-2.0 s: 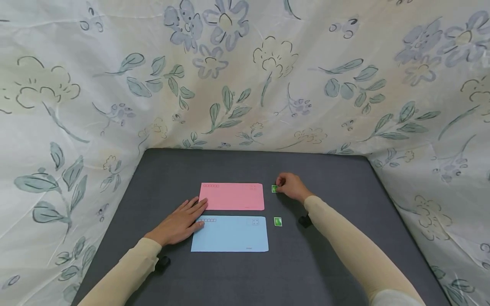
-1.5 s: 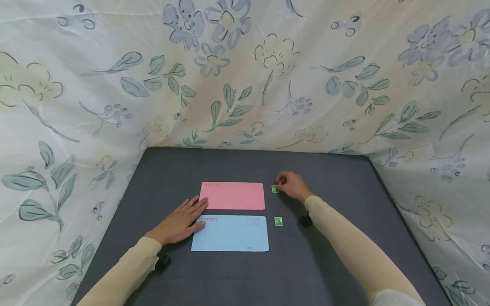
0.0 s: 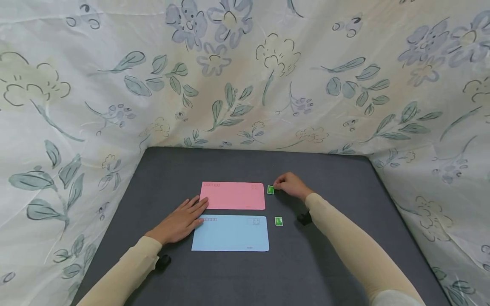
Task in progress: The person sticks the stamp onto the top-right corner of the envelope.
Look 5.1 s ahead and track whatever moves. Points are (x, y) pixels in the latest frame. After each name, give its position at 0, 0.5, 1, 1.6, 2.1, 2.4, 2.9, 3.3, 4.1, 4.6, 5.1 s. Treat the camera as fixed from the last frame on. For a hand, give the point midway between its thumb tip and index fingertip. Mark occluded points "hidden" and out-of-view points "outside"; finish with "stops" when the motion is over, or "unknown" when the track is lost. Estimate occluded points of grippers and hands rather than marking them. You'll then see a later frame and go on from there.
green postage stamp: (270, 190) (263, 190) (259, 189) (256, 188) (253, 187) (252, 186) (251, 186) stops
right hand: (276, 187) (269, 186) (264, 186) (260, 185) (258, 184) (257, 183) (255, 183) stops

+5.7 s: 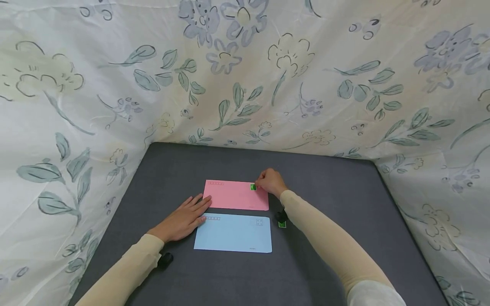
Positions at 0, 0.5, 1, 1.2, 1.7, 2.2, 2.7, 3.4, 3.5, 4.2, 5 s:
left hand: (209, 211) (209, 210) (230, 210) (241, 213) (244, 206) unknown

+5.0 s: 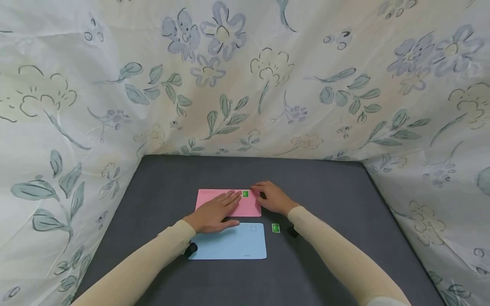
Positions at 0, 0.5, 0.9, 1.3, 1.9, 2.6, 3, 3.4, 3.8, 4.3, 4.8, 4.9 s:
left hand: (242, 211) (233, 219) unknown
right hand: (255, 193) (265, 193) (271, 196) (274, 201) (277, 207) (278, 214) (280, 218) (283, 223) (283, 225) (282, 229) stops

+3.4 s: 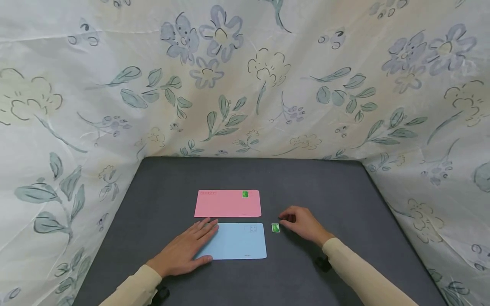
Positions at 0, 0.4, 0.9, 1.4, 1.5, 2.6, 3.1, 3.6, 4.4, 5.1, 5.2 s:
green postage stamp: (276, 228) (276, 228) (276, 228) (276, 228) (276, 228) (277, 229) (277, 229) (275, 233) (258, 232) (249, 233) (249, 233)
right hand: (282, 222) (282, 223) (281, 228) (281, 228) (281, 228) (282, 228) (281, 228) (280, 231) (264, 229) (255, 232) (255, 231)

